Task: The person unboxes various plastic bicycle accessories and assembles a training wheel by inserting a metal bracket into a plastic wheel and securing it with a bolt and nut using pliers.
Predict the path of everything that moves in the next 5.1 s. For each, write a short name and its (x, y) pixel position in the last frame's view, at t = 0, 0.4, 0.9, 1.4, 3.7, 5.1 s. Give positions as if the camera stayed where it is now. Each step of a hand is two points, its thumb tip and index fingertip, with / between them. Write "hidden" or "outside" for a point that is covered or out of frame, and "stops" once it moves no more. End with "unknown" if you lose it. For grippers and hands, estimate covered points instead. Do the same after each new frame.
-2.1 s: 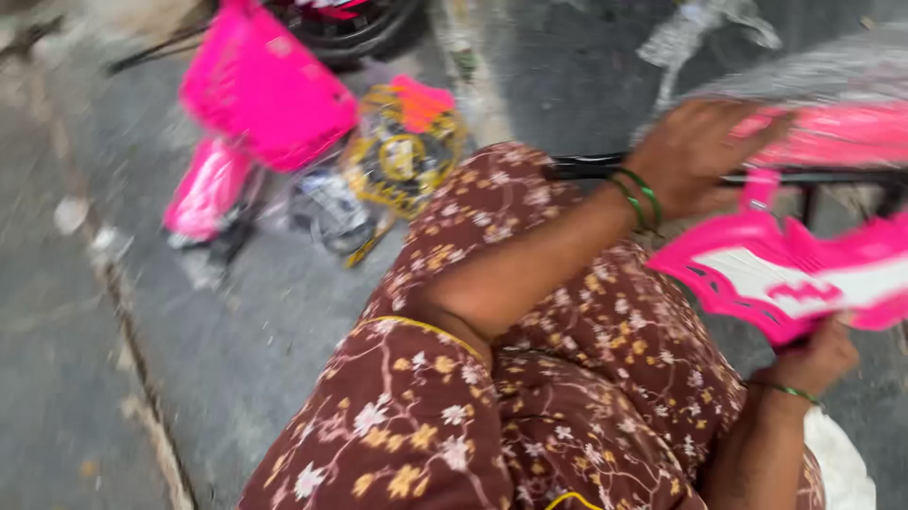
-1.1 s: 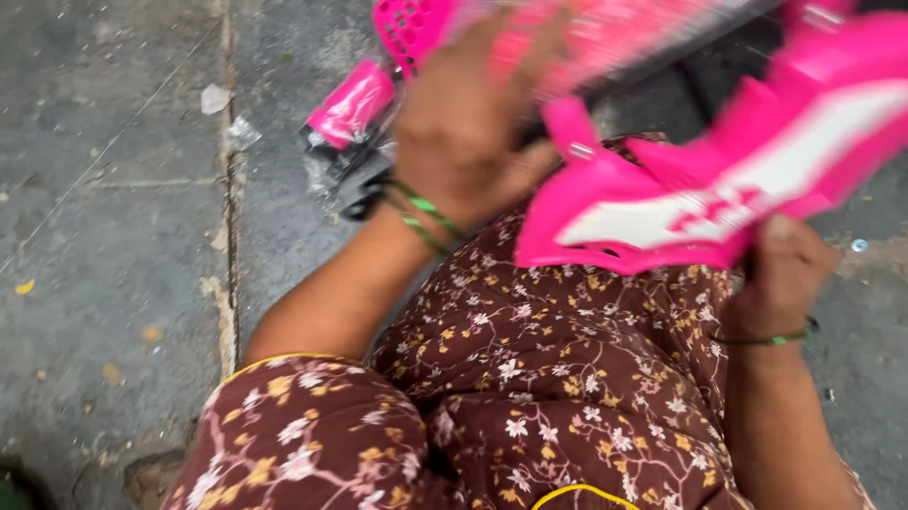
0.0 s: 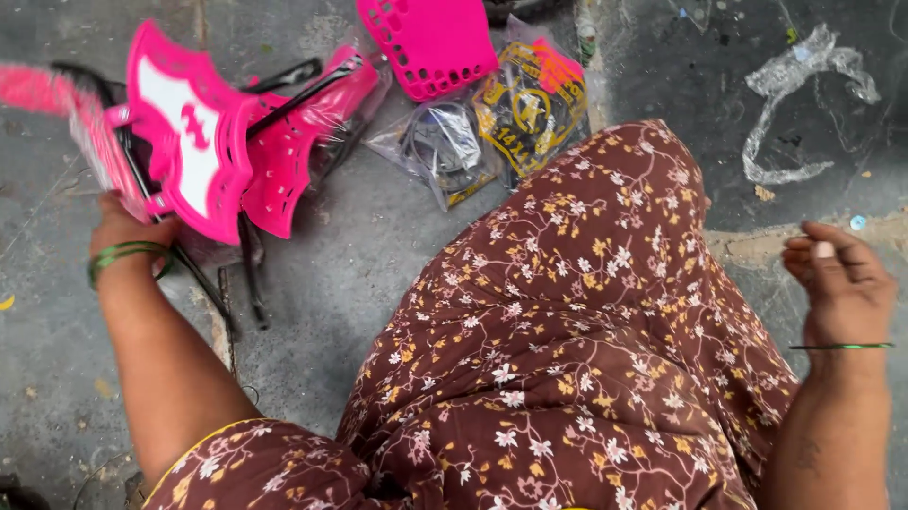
clear plastic parts bag with yellow print: (529, 106) (529, 106) (551, 65) hidden (803, 279) (797, 311)
left hand: (170, 217)/(104, 194) (453, 91)/(424, 94) (516, 63)/(502, 78) unknown
right hand: (821, 243)/(811, 233) (776, 279)/(770, 263) (766, 330)/(759, 317) (786, 349)/(775, 333) unknown

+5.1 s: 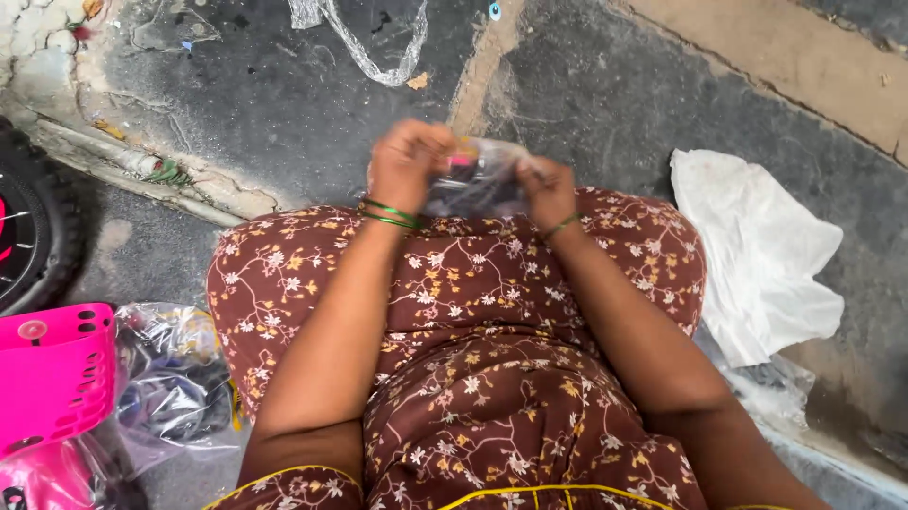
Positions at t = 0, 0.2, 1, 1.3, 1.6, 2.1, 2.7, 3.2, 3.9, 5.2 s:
clear plastic parts bag with yellow print: (468, 177) (524, 168) (556, 241) (558, 236) (563, 237) (564, 235) (559, 237) (551, 228) (521, 211) (492, 229)
left hand: (433, 130)/(432, 139) (438, 143)/(428, 107) (479, 189)/(489, 192) (478, 187)/(485, 191) (482, 208)/(485, 191) (483, 210)/(488, 193) (479, 212)/(492, 188) (472, 197)/(474, 185) (428, 155)/(455, 161) (428, 179)/(432, 182)
right hand: (520, 163)/(505, 168) (618, 153)/(594, 132) (656, 222)/(629, 206) (653, 224)/(632, 214) (667, 235)/(645, 228) (628, 243)/(652, 214) (567, 263)/(576, 263) (596, 265)/(603, 241) (617, 205)/(607, 222) (562, 229)/(553, 234)

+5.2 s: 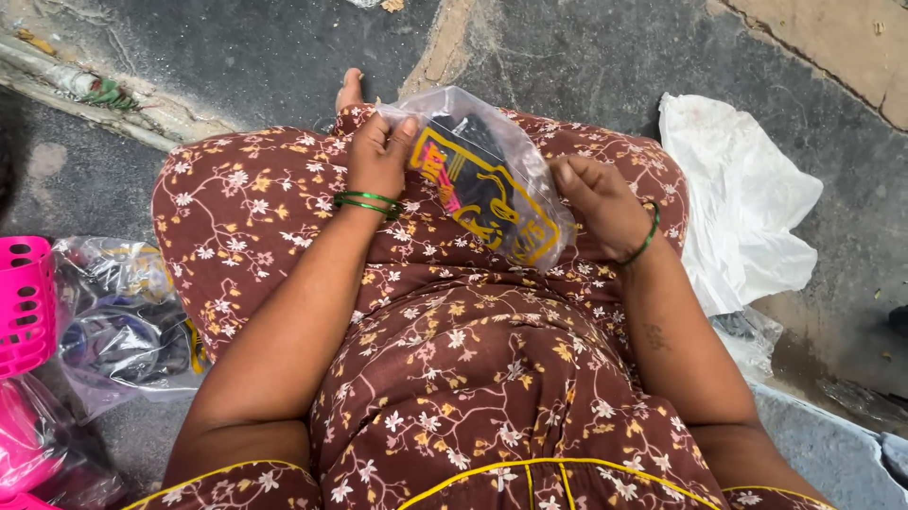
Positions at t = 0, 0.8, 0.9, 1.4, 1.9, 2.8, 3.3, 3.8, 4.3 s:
clear plastic parts bag with yellow print: (482, 177) (472, 133) (464, 128) (454, 137) (459, 133) (447, 135) (422, 138) (423, 134) (434, 140)
left hand: (414, 119)/(418, 123) (504, 201)/(487, 189) (497, 194)/(477, 192) (481, 185)/(459, 186) (472, 176)/(462, 174) (452, 171)/(450, 164) (448, 176)/(438, 167) (443, 159)/(437, 135) (439, 161)/(429, 137)
right hand: (558, 179)/(548, 184) (533, 156)/(519, 156) (524, 158)/(511, 160) (506, 194)/(510, 194) (596, 121)/(588, 117) (472, 178)/(477, 174) (469, 190)/(457, 194) (474, 204)/(481, 211) (485, 207)/(491, 213)

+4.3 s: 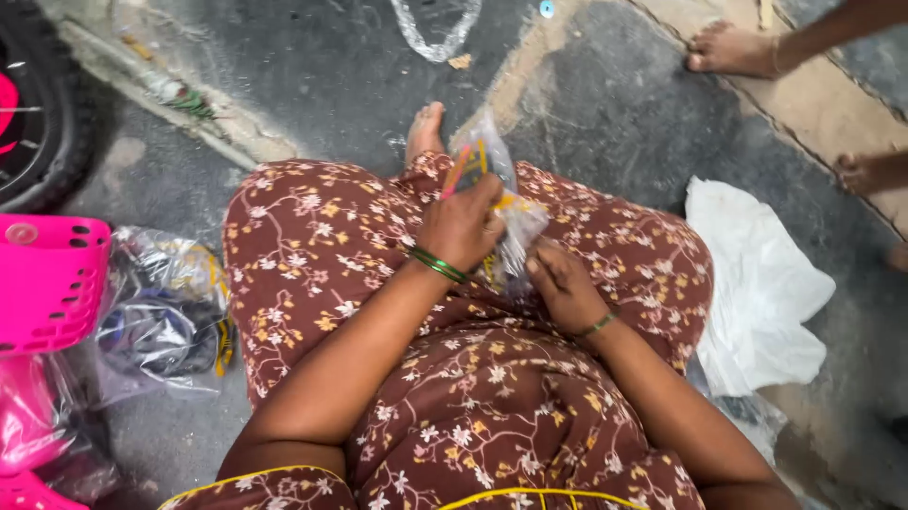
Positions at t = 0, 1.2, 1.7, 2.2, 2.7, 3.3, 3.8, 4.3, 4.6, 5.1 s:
clear plastic parts bag with yellow print: (494, 198) (492, 185) (501, 184) (468, 181) (485, 186) (469, 185) (483, 196) (459, 224) (441, 296) (432, 350)
left hand: (496, 217)/(491, 195) (526, 245)/(515, 246) (531, 208)/(517, 196) (505, 181)/(498, 195) (507, 192)/(497, 174) (471, 148)/(470, 158) (485, 145)/(476, 152) (504, 328)/(511, 278) (444, 376)/(466, 374) outside
right hand: (529, 265)/(533, 271) (528, 203)/(526, 195) (545, 229)/(538, 221) (483, 248)/(494, 219) (492, 258)/(506, 246) (472, 259)/(481, 243) (491, 278)/(487, 267) (526, 321)/(545, 309) (500, 405)/(513, 379) (533, 504)/(533, 506)

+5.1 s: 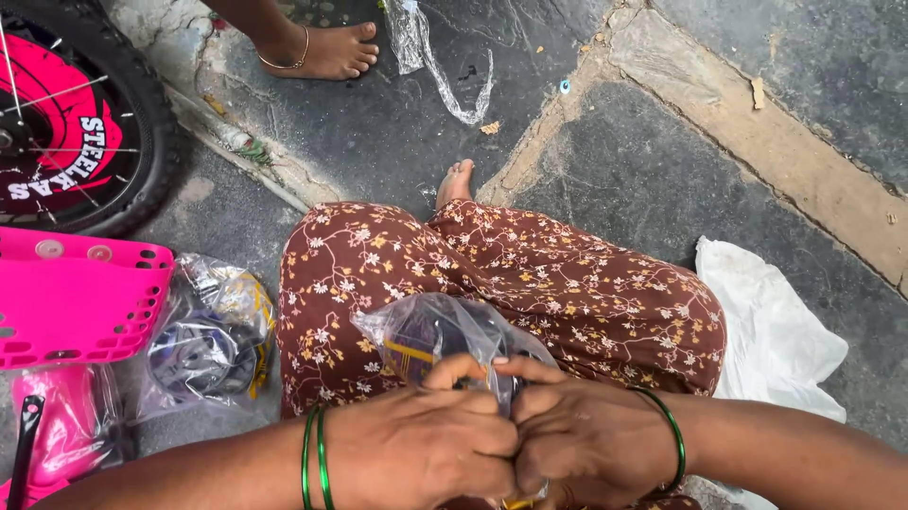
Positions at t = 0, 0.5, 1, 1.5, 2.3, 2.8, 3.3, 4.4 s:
clear plastic parts bag with yellow print: (454, 347) (460, 342) (476, 341) (501, 364) (475, 304) (495, 308) (510, 280) (511, 151)
left hand: (477, 495)/(484, 504) (493, 499)/(493, 484) (505, 436)/(506, 416) (454, 461)/(430, 440) (511, 376)/(515, 363) (533, 295)/(533, 289) (485, 190)/(474, 166) (467, 136)/(458, 148)
right hand: (545, 497)/(546, 496) (556, 475)/(570, 445) (568, 434)/(575, 422) (634, 384)/(661, 377) (557, 331)/(561, 310) (507, 323)/(512, 262) (539, 269)/(527, 258) (561, 182)/(552, 179)

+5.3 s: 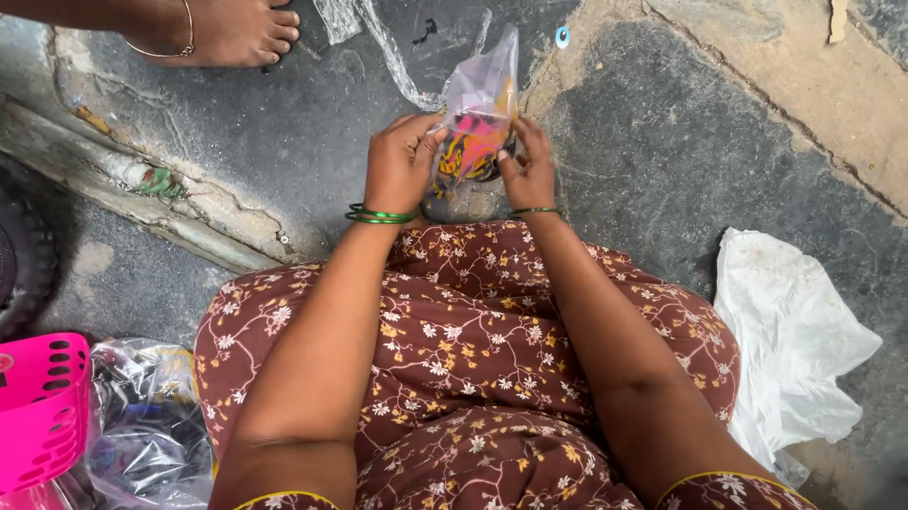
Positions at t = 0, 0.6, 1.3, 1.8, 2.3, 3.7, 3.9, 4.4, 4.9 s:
clear plastic parts bag with yellow print: (475, 127) (448, 128) (409, 118) (424, 142) (467, 125) (520, 104) (532, 127) hidden hidden
bunch of black metal brackets with pink covers: (472, 147) (459, 154) (439, 157) (462, 164) (458, 179) stops
left hand: (440, 133)/(441, 121) (400, 136)/(405, 105) (381, 98)/(382, 92) (381, 110)/(333, 68) (422, 137)/(411, 67) (397, 120)/(406, 105) (392, 136)/(395, 99) (420, 121)/(416, 95) (412, 132)/(412, 110)
right hand: (507, 157)/(516, 127) (482, 116)/(481, 109) (448, 199)/(462, 174) (498, 134)/(505, 134) (551, 130)/(551, 124) (695, 172)/(642, 125) (707, 180)/(669, 134) unknown

